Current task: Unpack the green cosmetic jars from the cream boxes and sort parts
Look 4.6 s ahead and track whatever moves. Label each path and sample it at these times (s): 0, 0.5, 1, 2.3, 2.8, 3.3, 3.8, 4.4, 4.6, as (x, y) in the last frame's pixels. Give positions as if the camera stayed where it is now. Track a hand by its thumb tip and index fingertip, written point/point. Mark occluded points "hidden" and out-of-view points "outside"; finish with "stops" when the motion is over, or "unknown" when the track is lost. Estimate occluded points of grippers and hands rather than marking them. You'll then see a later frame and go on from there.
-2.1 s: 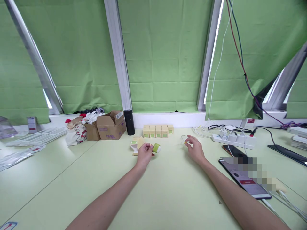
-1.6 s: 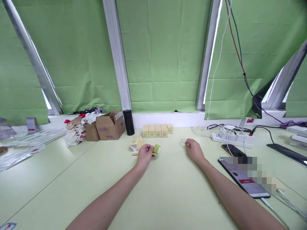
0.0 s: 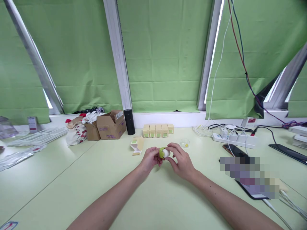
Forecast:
green cosmetic jar: (162, 153) (167, 150) (166, 151) (164, 153) (164, 152) (164, 151) (164, 151) (160, 147) (160, 147)
small white insert: (166, 153) (171, 148) (170, 150) (168, 153) (169, 153) (169, 151) (169, 149) (177, 142) (179, 140)
left hand: (161, 150)/(160, 154) (160, 146)/(158, 153) (163, 148)/(161, 149) (166, 153)/(169, 150) (165, 153)/(168, 149) (170, 155)/(168, 150) (169, 154)/(166, 149) (162, 149)/(158, 143) (163, 149)/(159, 144)
right hand: (169, 157)/(165, 149) (171, 150)/(170, 151) (169, 151)/(171, 149) (169, 156)/(165, 149) (169, 155)/(165, 150) (169, 153)/(167, 150) (170, 149)/(169, 147) (180, 140)/(176, 140) (178, 141)/(177, 137)

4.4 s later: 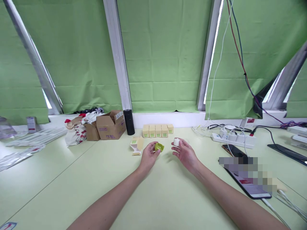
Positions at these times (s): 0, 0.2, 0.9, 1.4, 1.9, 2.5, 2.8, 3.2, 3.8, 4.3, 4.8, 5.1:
green cosmetic jar: (159, 147) (160, 148) (159, 148) (160, 148) (160, 145) (165, 148) (167, 150) (168, 149) (168, 150) (168, 150) stops
left hand: (162, 149)/(158, 143) (162, 149)/(158, 144) (163, 150)/(158, 145) (163, 150)/(158, 145) (162, 148)/(157, 144) (163, 147)/(166, 151) (164, 148)/(167, 150) (163, 149)/(162, 144) (163, 151)/(164, 147) (163, 151)/(163, 150) (162, 152)/(163, 153) (163, 153)/(163, 154)
right hand: (180, 140)/(175, 140) (178, 141)/(177, 137) (178, 146)/(171, 139) (179, 148)/(171, 139) (170, 152)/(167, 142) (168, 156)/(167, 145) (168, 155)/(168, 147) (168, 154)/(169, 146) (168, 156)/(168, 146) (168, 156)/(167, 146) (168, 158)/(165, 148) (168, 159)/(165, 149)

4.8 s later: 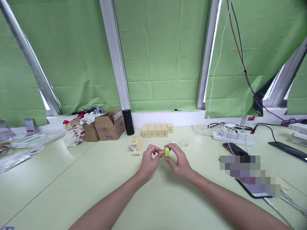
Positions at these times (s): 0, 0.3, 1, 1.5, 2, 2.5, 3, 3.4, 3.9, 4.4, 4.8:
left hand: (162, 152)/(162, 153) (162, 153)/(162, 154) (162, 154)/(162, 155) (163, 153)/(162, 153) (163, 153)/(162, 145) (165, 156)/(164, 145) (164, 155)/(163, 145) (164, 157)/(166, 148) stops
right hand: (167, 158)/(165, 149) (167, 159)/(164, 149) (167, 160)/(164, 150) (167, 159)/(164, 148) (168, 153)/(166, 142) (169, 156)/(166, 145) (170, 155)/(166, 148) (171, 154)/(163, 152) (171, 153)/(166, 154) (171, 153)/(168, 157) (171, 153)/(168, 157)

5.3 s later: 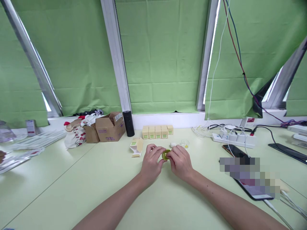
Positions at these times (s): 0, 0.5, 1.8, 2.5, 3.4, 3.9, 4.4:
green cosmetic jar: (165, 155) (165, 154) (151, 143) (153, 144) (152, 140) (155, 143) (155, 145)
small yellow ring pin: hidden (165, 155) hidden (163, 146) stops
left hand: (165, 157)/(167, 149) (164, 157)/(167, 148) (151, 146)/(149, 142) (152, 142)/(152, 149) (151, 143)/(152, 145) (152, 145)/(154, 149) (151, 148)/(154, 149)
right hand: (171, 154)/(168, 158) (171, 155)/(168, 158) (166, 144)/(163, 146) (166, 163)/(164, 166) (164, 174)/(162, 176) stops

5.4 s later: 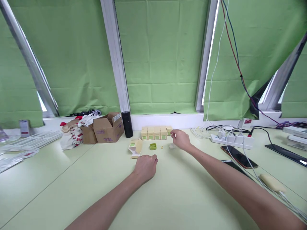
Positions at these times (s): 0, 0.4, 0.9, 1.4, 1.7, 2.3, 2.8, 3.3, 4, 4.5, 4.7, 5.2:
cream box with green label: (169, 130) (169, 130) (170, 132) (171, 129) (169, 153) (167, 161) (167, 160) (166, 161) (165, 159) (161, 155) stops
left hand: (155, 160)/(154, 164) (155, 159)/(154, 163) (157, 160)/(156, 161) (155, 158)/(157, 159) (155, 156)/(158, 153) (157, 162)/(160, 153) (157, 163)/(160, 157) (157, 162)/(159, 161) (164, 167)/(159, 154) (162, 160)/(157, 150) (160, 159)/(158, 150) (158, 161)/(161, 158)
right hand: (174, 136)/(171, 135) (171, 133)/(171, 128) (169, 133)/(170, 129) (172, 129)/(173, 123) (170, 153)/(168, 142) (174, 170)/(170, 157) (174, 164)/(172, 154) (175, 161)/(172, 151) (175, 161)/(172, 152) (174, 159)/(172, 152) (174, 157)/(173, 151) (173, 164)/(172, 156)

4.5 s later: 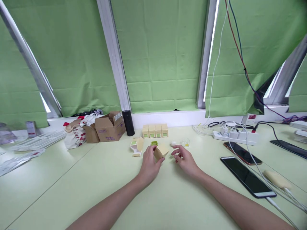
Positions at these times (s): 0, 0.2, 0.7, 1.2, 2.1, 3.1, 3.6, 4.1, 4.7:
cream box with green label: (161, 153) (160, 152) (162, 152) (164, 155) (167, 160) (167, 160) (165, 157) (165, 155) (165, 153)
left hand: (162, 158)/(158, 148) (160, 157)/(158, 148) (158, 158)/(162, 156) (160, 158)/(163, 157) (165, 165)/(164, 164) (164, 166)/(165, 163) (161, 163)/(163, 154) (161, 161)/(163, 154) (161, 161)/(163, 146)
right hand: (175, 156)/(173, 149) (174, 154)/(173, 148) (173, 161)/(172, 153) (173, 162)/(171, 155) (173, 167)/(168, 157) (171, 163)/(170, 153) (175, 153)/(173, 148) (178, 148)/(177, 142) (182, 156)/(170, 149)

